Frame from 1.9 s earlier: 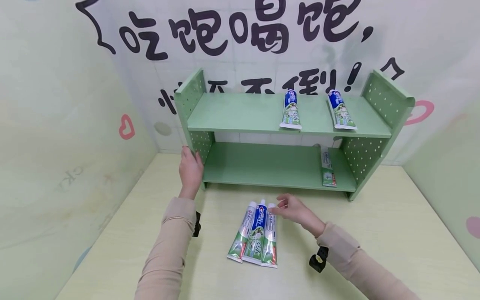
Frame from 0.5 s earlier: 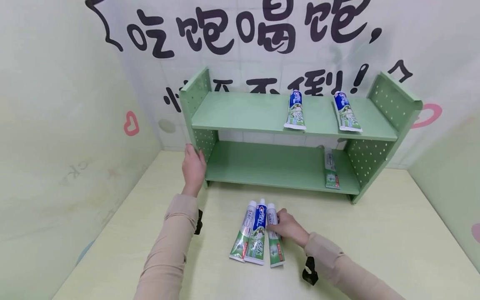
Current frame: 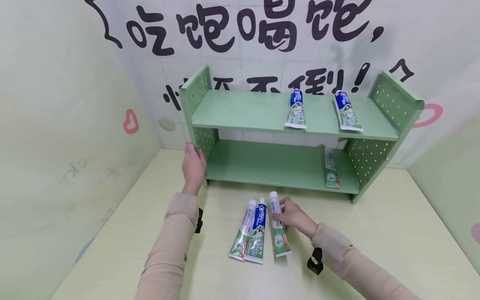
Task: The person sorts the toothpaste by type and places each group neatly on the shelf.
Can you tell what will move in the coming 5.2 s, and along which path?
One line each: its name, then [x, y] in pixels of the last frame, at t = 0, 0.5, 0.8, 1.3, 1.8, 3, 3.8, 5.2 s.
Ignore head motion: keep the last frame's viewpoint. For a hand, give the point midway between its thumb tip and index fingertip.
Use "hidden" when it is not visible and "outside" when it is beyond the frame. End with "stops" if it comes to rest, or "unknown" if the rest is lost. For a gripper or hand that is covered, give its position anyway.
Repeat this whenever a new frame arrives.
silver and green toothpaste tube: [279, 227] [282, 204] [285, 194] [286, 179] [286, 170] stops
right hand: [268, 210] [272, 189] [275, 180] [277, 167] [279, 161] [281, 161] [270, 173] [251, 224]

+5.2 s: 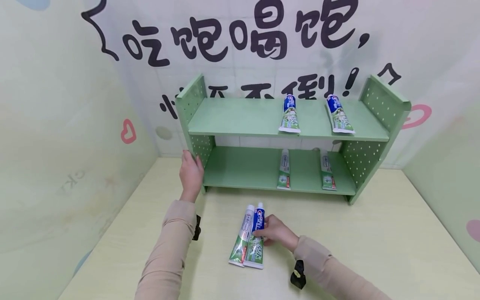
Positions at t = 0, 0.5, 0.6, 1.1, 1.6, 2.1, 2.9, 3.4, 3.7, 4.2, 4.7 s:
blue and green Crest toothpaste tube: [257, 237] [256, 237] [256, 237] [258, 238] [257, 226] [252, 210] [243, 178] [240, 142] [240, 132] [233, 115] [235, 114]
right hand: [249, 229] [248, 229] [248, 228] [250, 230] [247, 217] [240, 200] [232, 165] [231, 135] [230, 126] [227, 108] [230, 107]

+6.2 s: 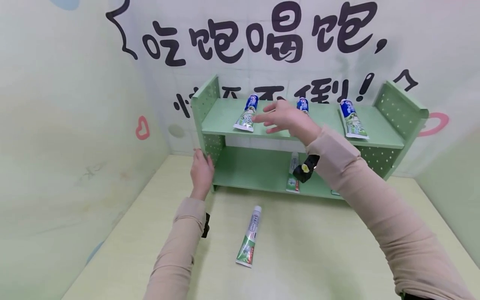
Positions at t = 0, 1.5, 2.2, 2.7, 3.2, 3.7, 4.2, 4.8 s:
silver and green toothpaste tube: [250, 237] [250, 237] [250, 237] [251, 238] [254, 231] [253, 209] [250, 189] [247, 171]
right hand: [250, 116] [249, 216] [245, 220] [245, 221] [243, 214] [244, 193] [242, 176] [237, 162]

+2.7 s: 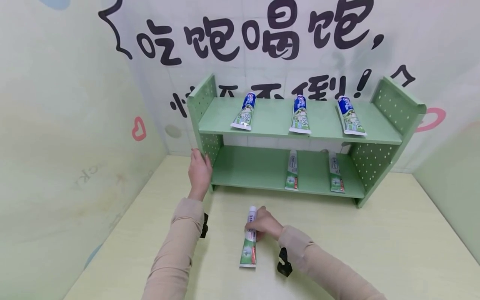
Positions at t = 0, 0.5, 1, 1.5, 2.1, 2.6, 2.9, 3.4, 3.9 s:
silver and green toothpaste tube: [250, 238] [253, 231] [252, 209] [248, 189] [245, 170] [240, 168] [241, 170] [242, 170] [242, 166]
right hand: [244, 220] [242, 214] [242, 192] [240, 175] [235, 161] [232, 160] [231, 162] [235, 163] [243, 160]

